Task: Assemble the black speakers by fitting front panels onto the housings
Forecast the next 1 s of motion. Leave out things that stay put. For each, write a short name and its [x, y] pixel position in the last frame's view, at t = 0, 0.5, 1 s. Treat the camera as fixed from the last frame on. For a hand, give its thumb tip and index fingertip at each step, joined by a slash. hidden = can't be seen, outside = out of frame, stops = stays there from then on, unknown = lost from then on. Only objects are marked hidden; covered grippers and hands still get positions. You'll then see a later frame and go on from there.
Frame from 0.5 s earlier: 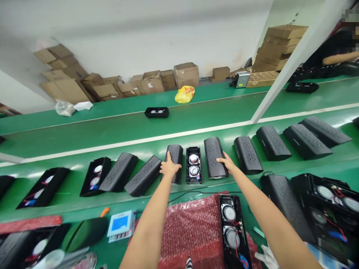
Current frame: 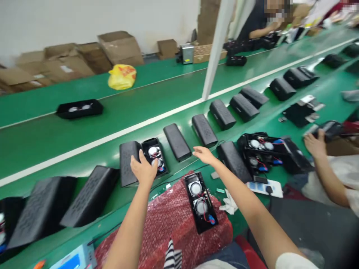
black speaker housing with drivers: [155, 157] [157, 158] [152, 247]
left hand: [157, 158]/[139, 151] [168, 163]/[146, 157] [171, 268]/[138, 268]
right hand: [195, 152]/[195, 147] [226, 165]/[241, 149] [228, 166]/[241, 151]

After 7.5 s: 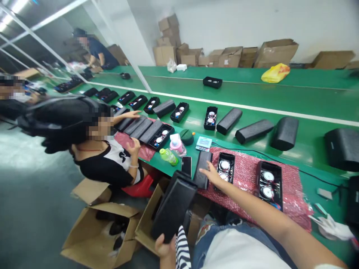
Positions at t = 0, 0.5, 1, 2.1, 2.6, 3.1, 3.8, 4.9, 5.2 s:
black speaker housing with drivers: [225, 170] [225, 170] [225, 170] [225, 170] [225, 170] [225, 170] [225, 170] [239, 166] [237, 165]
black speaker front panel: hidden [201, 171] [238, 190] hidden hidden [217, 165] [225, 165] [229, 164] [229, 164]
black speaker front panel: hidden hidden hidden hidden [302, 222] [309, 206] [308, 186] [275, 181] [273, 180]
black speaker front panel: [203, 170] [187, 167] stops
right hand: [200, 171]/[203, 164] [213, 162]/[221, 154] [249, 175]/[259, 167] unknown

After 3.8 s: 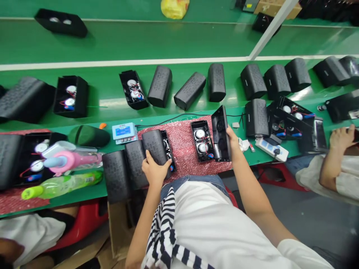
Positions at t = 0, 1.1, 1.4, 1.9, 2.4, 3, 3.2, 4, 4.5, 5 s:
black speaker housing with drivers: [166, 152] [162, 150] [161, 149] [161, 149] [161, 148] [162, 147] [163, 146] [164, 151] [184, 160] [186, 158]
black speaker housing with drivers: [202, 140] [203, 144] [202, 143] [202, 142] [202, 141] [203, 139] [202, 138] [202, 143] [207, 153] [204, 154]
black speaker front panel: [155, 150] [160, 147] [159, 146] [159, 146] [160, 146] [160, 147] [160, 146] [159, 150] [188, 157] [190, 157]
black speaker front panel: [221, 134] [203, 139] [202, 139] [202, 139] [202, 138] [203, 136] [202, 135] [202, 140] [213, 150] [210, 152]
left hand: [169, 160]/[145, 151] [174, 157]/[152, 150] [174, 156]/[153, 149] [173, 157]/[152, 148] [174, 157]/[153, 149] [174, 157]/[153, 149] [174, 157]/[153, 149] [173, 151]/[154, 139] [180, 162]/[165, 149] [185, 162]/[175, 148]
right hand: [226, 129]/[219, 123] [195, 148]/[206, 132] [197, 148]/[203, 129] [196, 147]/[203, 130] [195, 147]/[203, 131] [196, 148]/[204, 132] [195, 148]/[204, 131] [202, 141]/[204, 135] [202, 154]/[212, 146] [207, 157]/[205, 147]

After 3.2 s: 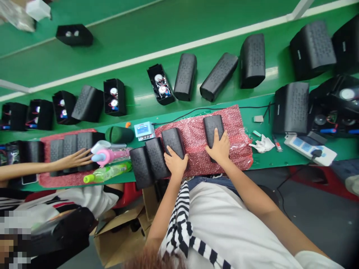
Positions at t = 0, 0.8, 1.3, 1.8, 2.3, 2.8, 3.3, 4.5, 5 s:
black speaker housing with drivers: [174, 147] [175, 152] [194, 161] [196, 160] [195, 157] [196, 158] [196, 158] [202, 155] [204, 155]
black speaker housing with drivers: [215, 137] [216, 141] [220, 152] [217, 154] [215, 153] [215, 154] [215, 153] [214, 149] [215, 148]
black speaker front panel: [173, 144] [172, 148] [200, 156] [202, 156] [201, 154] [201, 155] [201, 154] [200, 150] [201, 149]
black speaker front panel: [215, 134] [216, 138] [228, 150] [224, 152] [222, 151] [222, 152] [222, 151] [221, 146] [222, 146]
left hand: [187, 155]/[167, 148] [186, 149]/[168, 137] [192, 161]/[178, 146] [197, 161]/[188, 146] [197, 162]/[186, 147] [196, 161]/[186, 146] [197, 161]/[186, 146] [199, 160]/[192, 145] [200, 160]/[195, 147]
right hand: [208, 146]/[217, 129] [216, 140]/[219, 132] [215, 154]/[227, 145] [220, 157]/[218, 146] [218, 157]/[219, 142] [217, 157]/[219, 142] [216, 158]/[219, 143] stops

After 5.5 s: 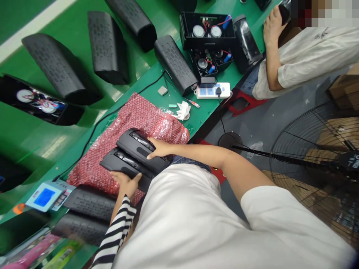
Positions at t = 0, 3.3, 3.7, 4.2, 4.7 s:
black speaker housing with drivers: [38, 101] [38, 101] [81, 94] [145, 102] [153, 97]
right hand: [148, 160]/[147, 139] outside [31, 103]/[34, 71] [126, 108]/[126, 81] [144, 107]/[151, 86]

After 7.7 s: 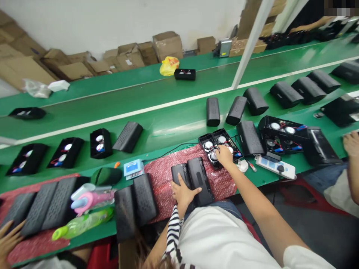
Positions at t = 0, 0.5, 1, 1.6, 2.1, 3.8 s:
right hand: [216, 153]/[216, 151] [200, 174]/[201, 169] [199, 174]/[202, 167] [201, 182]/[201, 167] [201, 182]/[201, 168] [202, 183]/[203, 164]

